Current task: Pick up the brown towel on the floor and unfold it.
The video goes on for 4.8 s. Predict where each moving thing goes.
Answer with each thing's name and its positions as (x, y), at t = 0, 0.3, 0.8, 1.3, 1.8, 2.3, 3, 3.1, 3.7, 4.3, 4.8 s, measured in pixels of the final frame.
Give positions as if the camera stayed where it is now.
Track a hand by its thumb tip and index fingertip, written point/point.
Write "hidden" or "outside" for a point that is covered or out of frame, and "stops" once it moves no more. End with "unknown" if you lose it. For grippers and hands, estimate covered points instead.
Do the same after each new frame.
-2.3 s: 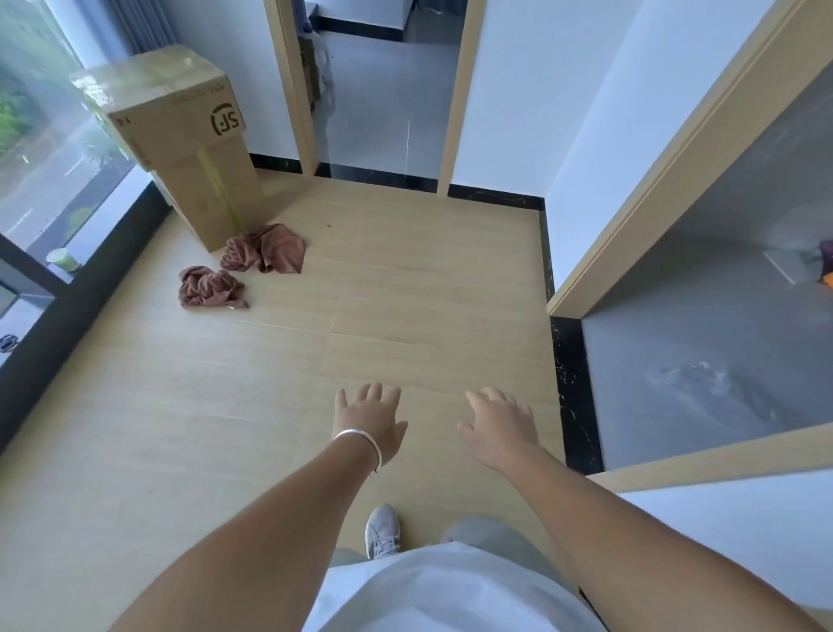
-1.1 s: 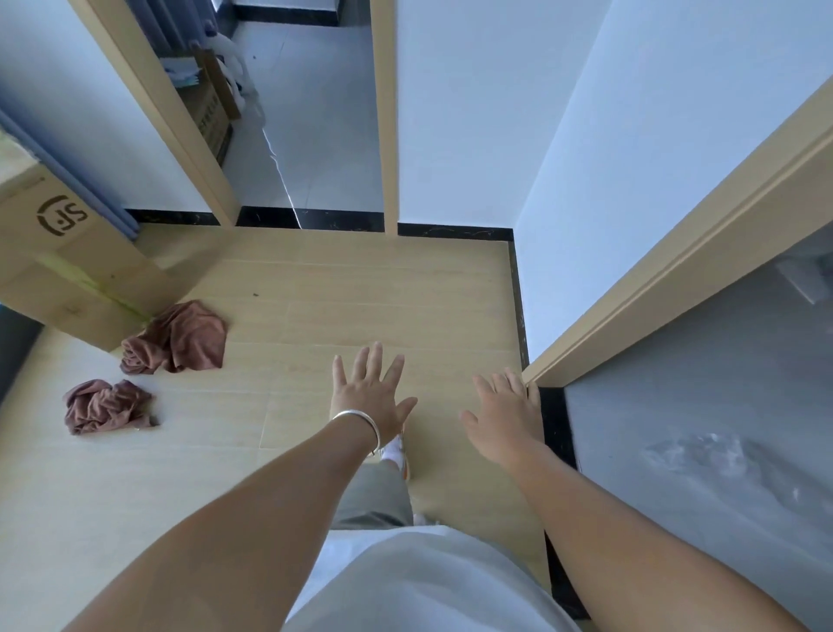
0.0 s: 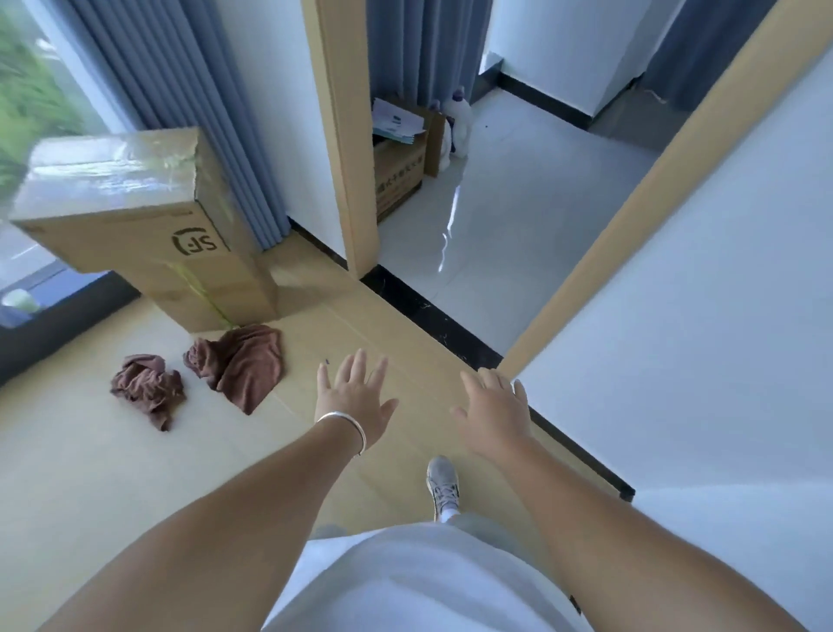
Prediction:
brown towel: (242, 364) (242, 364) (242, 364) (242, 364) (242, 364) (242, 364) (225, 363) (224, 365) (147, 396) (36, 474) outside
left hand: (395, 392)/(382, 349) (355, 356)/(327, 325) (244, 362)/(214, 352) (192, 369)/(173, 365) (208, 411)/(200, 396) (251, 403)/(244, 386) (238, 395)/(242, 392) (235, 395)/(238, 390) (124, 430)/(122, 442) outside outside
right hand: (458, 403)/(465, 371) (412, 339)/(407, 311) (301, 317)/(293, 297) (227, 317)/(220, 304) (247, 363)/(237, 355) (275, 378)/(257, 376) (263, 353)/(261, 356) (255, 351)/(256, 355) (143, 362)/(137, 364) outside outside

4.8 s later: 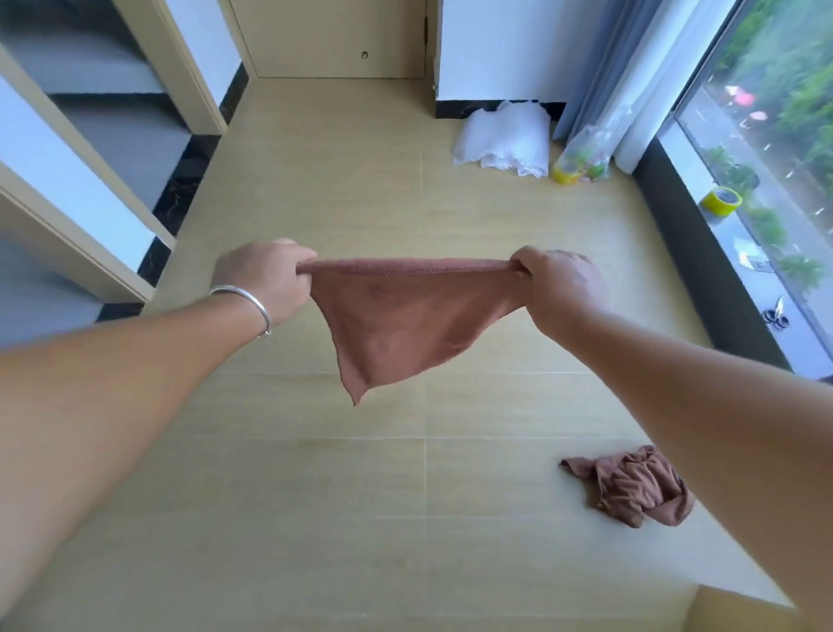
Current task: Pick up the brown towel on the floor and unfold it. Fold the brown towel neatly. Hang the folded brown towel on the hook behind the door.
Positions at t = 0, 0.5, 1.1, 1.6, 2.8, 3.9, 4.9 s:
brown towel: (404, 317) (368, 489) (374, 510) (388, 499) (387, 448) (346, 523) hidden
left hand: (293, 270)/(304, 276) (270, 591)/(281, 591) (301, 500)/(306, 492) (373, 517)/(372, 489) (350, 510)/(358, 491) (246, 506)/(297, 467) unknown
right hand: (536, 273)/(514, 267) (459, 565)/(459, 569) (428, 471)/(436, 471) (407, 505)/(402, 486) (423, 505)/(409, 488) (445, 483)/(444, 472) unknown

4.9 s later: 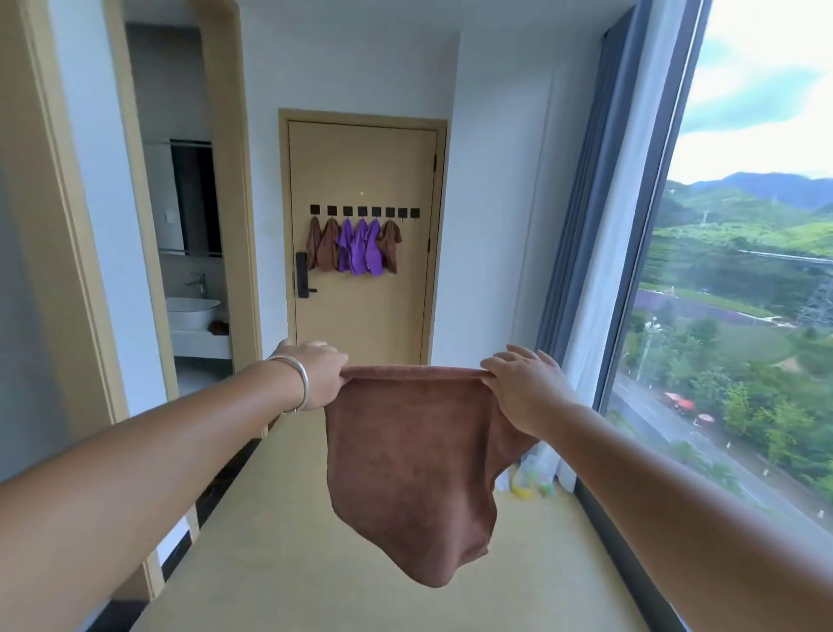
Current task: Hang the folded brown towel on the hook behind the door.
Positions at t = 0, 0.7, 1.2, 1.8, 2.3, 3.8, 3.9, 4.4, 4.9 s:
brown towel: (416, 463) (424, 406) (395, 306) (404, 306) (423, 277) (398, 252) (398, 250) (394, 244) (388, 226)
left hand: (344, 366)/(332, 380) (354, 319)/(357, 310) (350, 277)/(359, 267) (368, 277)/(373, 272) (383, 262)/(384, 265) (377, 240)/(377, 237) (378, 237)/(378, 234) (377, 236)/(381, 230) (383, 225)/(391, 222)
right hand: (484, 369)/(480, 367) (486, 317)/(481, 300) (446, 273)/(444, 262) (441, 274)/(440, 269) (445, 260)/(444, 256) (414, 236)/(413, 233) (414, 234)/(413, 231) (410, 234)/(410, 231) (412, 219)/(411, 221)

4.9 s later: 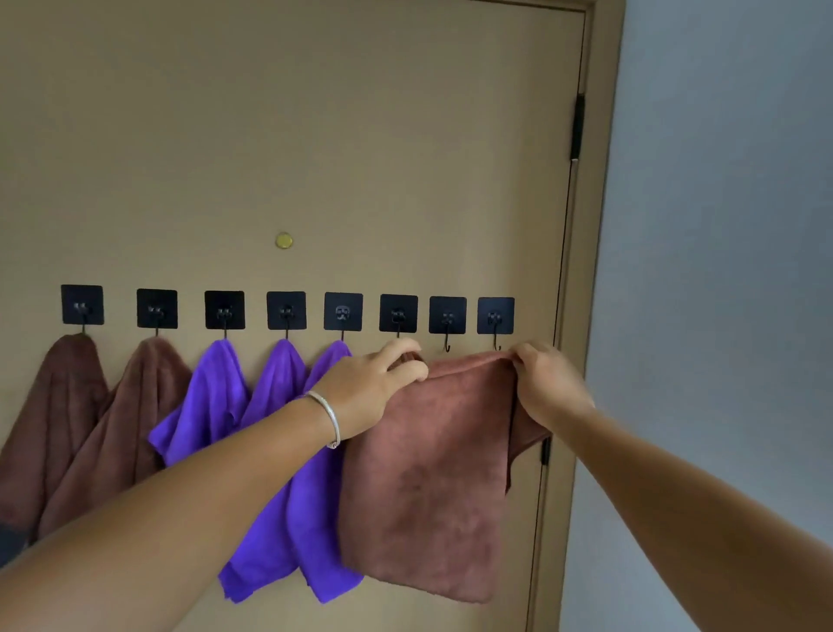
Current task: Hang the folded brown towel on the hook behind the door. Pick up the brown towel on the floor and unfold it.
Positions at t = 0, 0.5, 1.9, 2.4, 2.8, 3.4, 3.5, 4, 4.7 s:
brown towel: (432, 476) (451, 392) (476, 421) (390, 405) (390, 405) hidden hidden hidden hidden
left hand: (378, 388)/(421, 376) (396, 335)/(418, 317) (443, 339)/(438, 346) (468, 358)/(470, 331) (556, 415)/(565, 363) unknown
right hand: (521, 356)/(507, 360) (486, 334)/(468, 325) (480, 383)/(463, 377) (520, 383)/(518, 357) (616, 443)/(622, 402) unknown

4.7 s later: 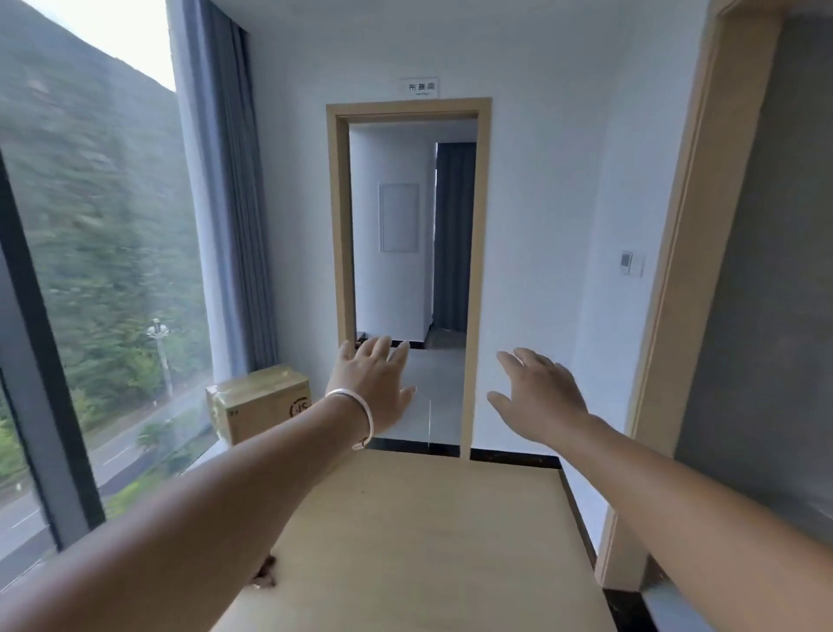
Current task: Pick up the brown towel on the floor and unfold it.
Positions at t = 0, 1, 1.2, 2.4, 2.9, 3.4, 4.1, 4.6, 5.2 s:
brown towel: (264, 571) (264, 571) (264, 571) (264, 571) (264, 571) (264, 571) (264, 571) (264, 571) (237, 564)
left hand: (417, 380)/(407, 334) (490, 306)/(485, 288) (499, 289)/(494, 273) (418, 270)/(412, 260) (343, 285)/(331, 275) (292, 337)/(275, 333) (251, 448)/(235, 456) (274, 547)/(262, 559) (253, 564)/(245, 567)
right hand: (492, 386)/(501, 351) (535, 310)/(541, 293) (539, 294)/(543, 280) (434, 269)/(433, 263) (356, 281)/(349, 273) (305, 327)/(291, 323) (260, 432)/(245, 436) (277, 520)/(260, 528) (263, 554)/(256, 554)

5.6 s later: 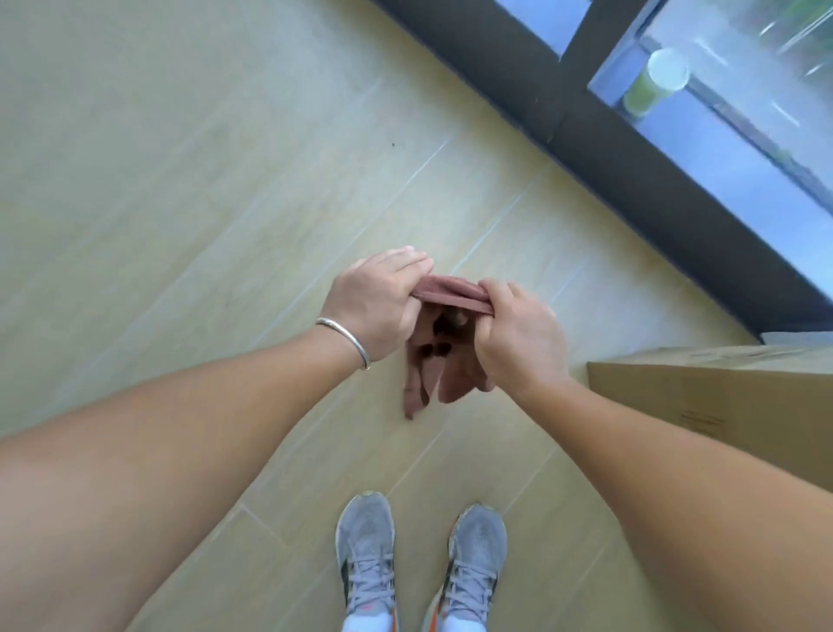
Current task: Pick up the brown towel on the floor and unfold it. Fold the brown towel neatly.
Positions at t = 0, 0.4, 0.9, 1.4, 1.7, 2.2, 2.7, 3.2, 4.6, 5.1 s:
brown towel: (445, 339) (264, 128) (131, 299) (282, 346) (282, 346) (296, 380) (283, 517) outside (281, 520) (306, 456)
left hand: (410, 292)/(426, 271) outside outside (218, 615)/(220, 562) (294, 511)/(290, 461) (298, 510)/(306, 489) outside outside outside (242, 450)/(219, 423)
right hand: (489, 313)/(478, 297) (392, 56)/(359, 47) outside/(22, 460) (365, 519)/(333, 486) (356, 432)/(316, 415) (396, 434)/(379, 428) (420, 519)/(413, 509) outside (376, 490)/(373, 489) (294, 366)/(272, 354)

